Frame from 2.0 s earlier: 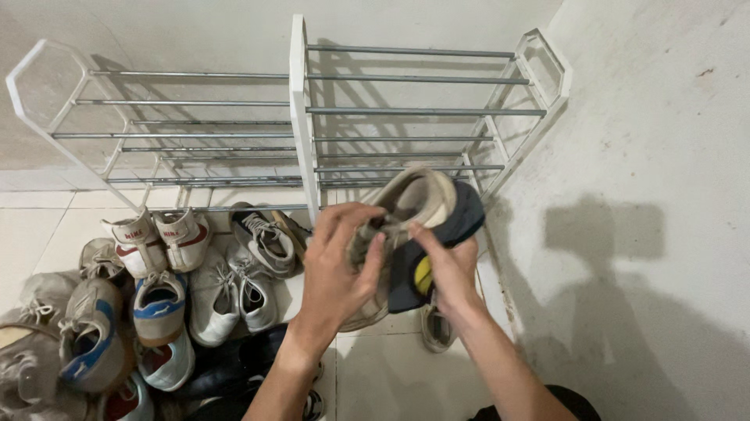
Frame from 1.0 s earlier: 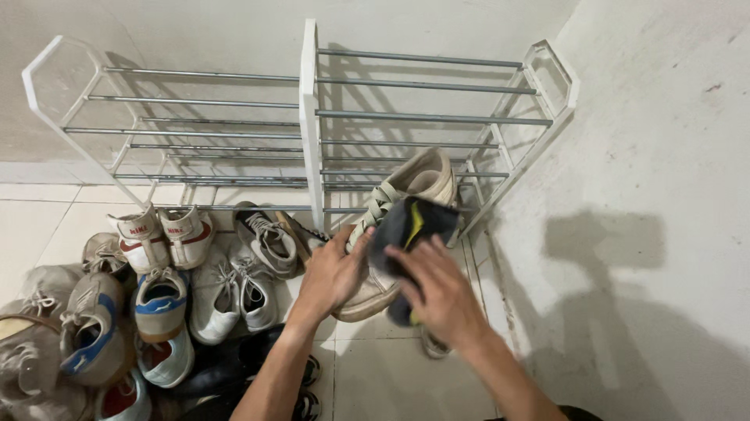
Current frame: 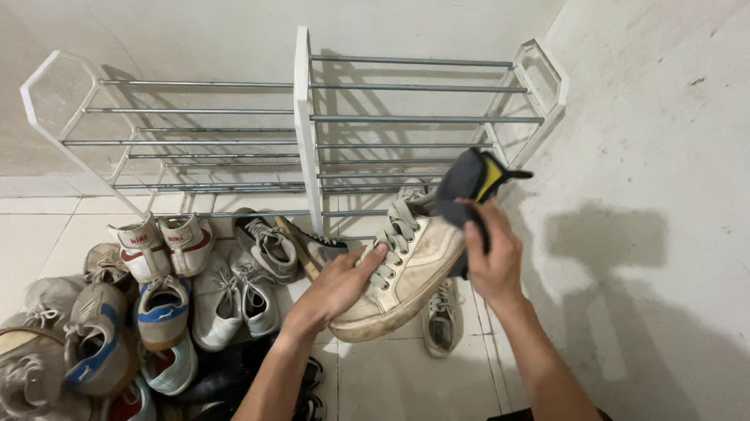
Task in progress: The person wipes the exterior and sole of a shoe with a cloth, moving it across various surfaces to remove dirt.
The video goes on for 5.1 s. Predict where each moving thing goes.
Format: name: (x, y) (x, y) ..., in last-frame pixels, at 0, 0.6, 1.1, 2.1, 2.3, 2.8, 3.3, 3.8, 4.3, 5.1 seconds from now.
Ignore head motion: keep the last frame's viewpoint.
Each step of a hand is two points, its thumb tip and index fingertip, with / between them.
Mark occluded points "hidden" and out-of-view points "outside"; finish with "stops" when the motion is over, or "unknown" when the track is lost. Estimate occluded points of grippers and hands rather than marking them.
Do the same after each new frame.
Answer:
cream lace-up sneaker: (404, 260) (392, 239) (420, 256) (421, 257) (411, 257) (397, 245) (400, 247) (388, 206) (378, 229) (316, 197)
grey and yellow cloth: (471, 193) (413, 233) (492, 188) (489, 196) (481, 203) (442, 208) (456, 212) (416, 243) (425, 242) (382, 278)
left hand: (382, 245)/(366, 257) (368, 232)/(386, 244) (390, 245)/(400, 265) (392, 247)/(380, 262) (387, 244)/(375, 257) (374, 233)/(360, 241) (388, 237)/(367, 239) (381, 229)/(359, 231) (361, 218)/(389, 219) (333, 205)/(300, 203)
right hand: (469, 220)/(464, 200) (414, 274)/(411, 251) (502, 209)/(495, 191) (492, 207)/(499, 189) (476, 224)/(485, 212) (442, 235)/(455, 219) (451, 237)/(455, 221) (407, 262)/(422, 233) (427, 260)/(415, 227) (377, 309)/(370, 271)

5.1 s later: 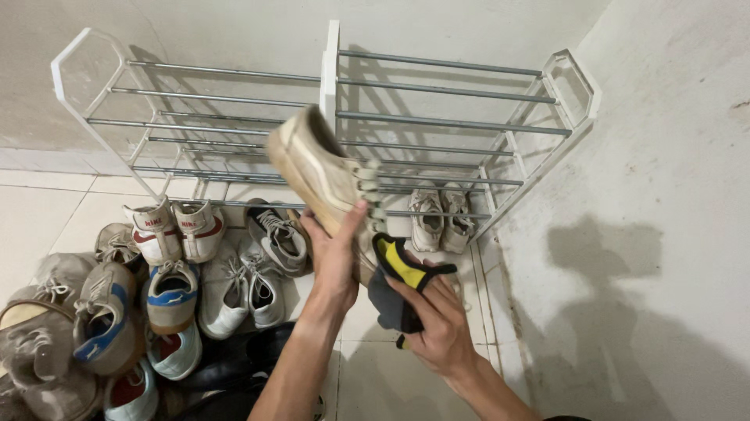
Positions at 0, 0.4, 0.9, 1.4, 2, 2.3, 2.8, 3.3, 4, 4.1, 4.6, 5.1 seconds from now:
cream lace-up sneaker: (337, 193) (416, 225) (372, 221) (422, 244) (430, 253) (415, 259) (435, 258) (409, 262) (405, 256) (407, 255) (428, 260) (385, 248)
grey and yellow cloth: (401, 281) (465, 226) (406, 263) (470, 219) (486, 202) (449, 222) (491, 233) (438, 223) (425, 236) (438, 230) (490, 212) (418, 243)
left hand: (356, 203)/(320, 198) (422, 232)/(387, 209) (364, 209)/(345, 206) (440, 259)/(404, 202) (434, 294)/(419, 219) (431, 289)/(408, 220) (433, 303)/(428, 228) (427, 280)/(402, 210) (418, 272)/(393, 208) (421, 272)/(395, 209) (436, 296)/(419, 222) (397, 243)/(365, 218)
right hand: (393, 311)/(390, 273) (450, 258)/(455, 218) (409, 302)/(396, 260) (449, 249)/(459, 210) (468, 241)/(476, 192) (443, 273)/(439, 221) (493, 210)/(484, 204) (434, 269)/(434, 218) (424, 286)/(422, 234) (427, 275)/(431, 221) (474, 235)/(483, 199) (425, 283)/(412, 237)

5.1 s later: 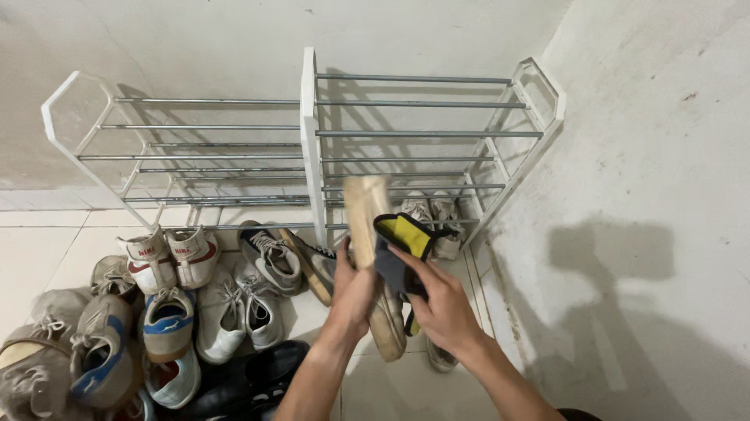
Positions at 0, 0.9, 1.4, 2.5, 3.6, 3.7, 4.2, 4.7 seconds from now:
cream lace-up sneaker: (373, 260) (367, 240) (345, 238) (347, 240) (342, 239) (343, 239) (391, 249) (387, 253)
grey and yellow cloth: (402, 251) (404, 248) (405, 254) (433, 236) (388, 273) (388, 273) (434, 243) (428, 247)
left hand: (383, 254)/(352, 232) (374, 235)/(353, 234) (346, 226)/(323, 227) (328, 234)/(325, 230) (325, 231)/(331, 230) (324, 231)/(330, 229) (363, 232)/(376, 230) (361, 231)/(369, 225)
right hand: (412, 290)/(396, 246) (408, 293)/(396, 242) (426, 291)/(394, 250) (419, 273)/(423, 230) (390, 304)/(382, 270) (388, 306)/(382, 268) (429, 255)/(430, 228) (423, 262)/(427, 228)

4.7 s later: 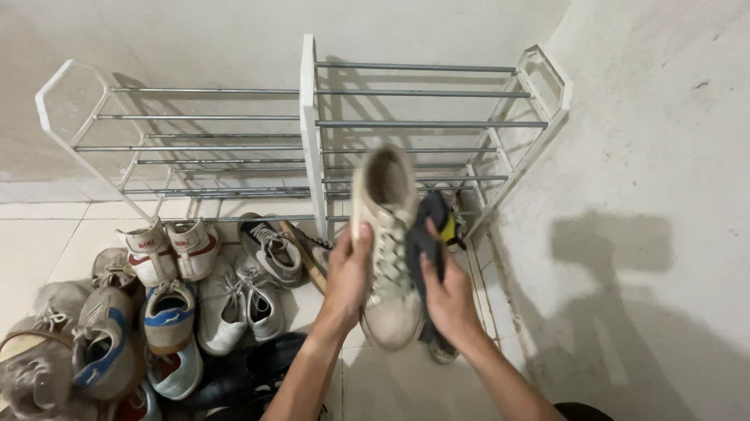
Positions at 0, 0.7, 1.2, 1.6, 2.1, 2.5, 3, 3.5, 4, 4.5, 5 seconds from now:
cream lace-up sneaker: (388, 246) (371, 241) (422, 287) (378, 243) (419, 286) (415, 263) (405, 276) (418, 265) (419, 259) (415, 255) (410, 267)
grey and yellow cloth: (430, 240) (419, 248) (491, 219) (421, 249) (492, 218) (465, 254) (449, 237) (465, 218) (481, 249) (471, 231) (454, 226)
left hand: (362, 224)/(369, 218) (347, 223)/(338, 204) (412, 249)/(417, 230) (350, 223)/(343, 205) (410, 251)/(414, 228) (404, 248)/(393, 212) (411, 268)/(411, 228) (419, 270)/(422, 231) (418, 268)/(423, 229) (413, 267)/(418, 227) (410, 269)/(417, 231)
right hand: (425, 255)/(429, 221) (405, 281)/(409, 236) (490, 225)/(488, 204) (408, 278)/(417, 237) (490, 227)/(473, 218) (474, 233)/(468, 216) (434, 269)/(425, 236) (451, 245)/(450, 210) (487, 220)/(469, 229) (468, 230)/(461, 232) (428, 286)/(437, 217)

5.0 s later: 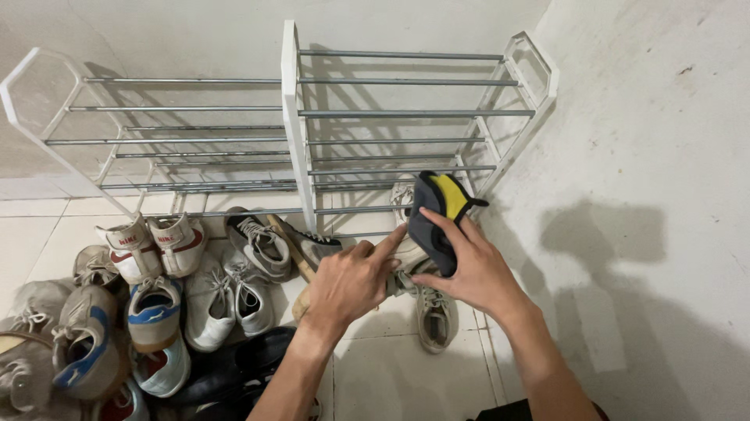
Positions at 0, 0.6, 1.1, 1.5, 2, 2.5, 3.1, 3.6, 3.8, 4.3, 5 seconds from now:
cream lace-up sneaker: (396, 260) (413, 231) (344, 235) (355, 259) (336, 240) (376, 269) (330, 246) (388, 290) (387, 290) (394, 313) (396, 271)
grey and yellow cloth: (439, 216) (499, 214) (438, 234) (391, 235) (400, 248) (403, 225) (379, 249) (418, 243) (424, 245) (399, 224) (429, 239)
left hand: (395, 262)/(402, 223) (352, 227)/(315, 206) (283, 218)/(282, 213) (355, 228)/(329, 219) (293, 201)/(282, 202) (373, 226)/(334, 218) (291, 209)/(286, 221) (381, 230)/(363, 227) (376, 225)/(371, 223) (397, 263)/(381, 242) (391, 246)/(367, 219)
right hand: (414, 278)/(423, 208) (499, 227)/(515, 189) (437, 256)/(435, 209) (393, 284)/(387, 224) (412, 288)/(386, 242) (401, 272)/(397, 218) (381, 287)/(372, 239) (412, 248)/(420, 212) (421, 247)/(428, 214) (392, 272)/(387, 229) (434, 230)/(424, 217)

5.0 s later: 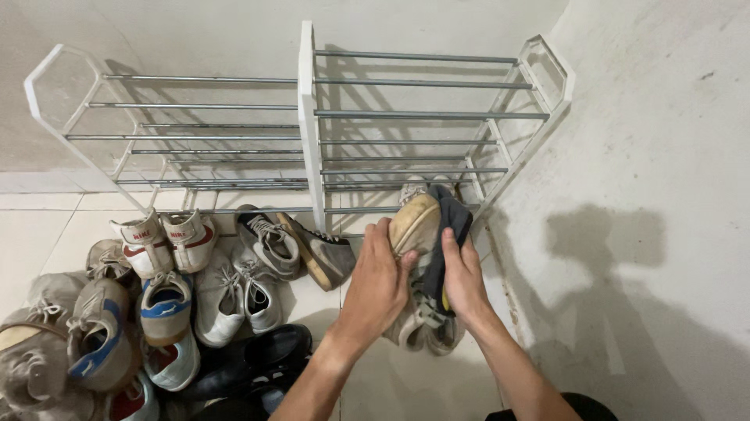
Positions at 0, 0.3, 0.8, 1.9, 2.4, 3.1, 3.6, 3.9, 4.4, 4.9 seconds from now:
cream lace-up sneaker: (412, 271) (408, 288) (405, 295) (408, 291) (404, 296) (407, 293) (393, 293) (394, 303) (395, 304) (394, 279)
grey and yellow cloth: (444, 240) (443, 207) (419, 215) (425, 220) (438, 236) (438, 230) (422, 219) (425, 207) (421, 206) (415, 227)
left hand: (408, 246)/(383, 218) (413, 258)/(394, 225) (414, 263)/(402, 230) (389, 236)/(372, 209) (399, 235)/(377, 221) (397, 230)/(400, 199) (380, 223)/(382, 201) (388, 227)/(389, 205) (399, 232)/(392, 209) (376, 223)/(369, 198)
right hand: (450, 231)/(439, 217) (429, 250)/(426, 212) (411, 257)/(415, 228) (419, 267)/(407, 225) (428, 233)/(424, 238) (406, 267)/(414, 225) (399, 265)/(416, 214) (412, 249)/(414, 214) (418, 251)/(416, 222) (410, 247)/(412, 237)

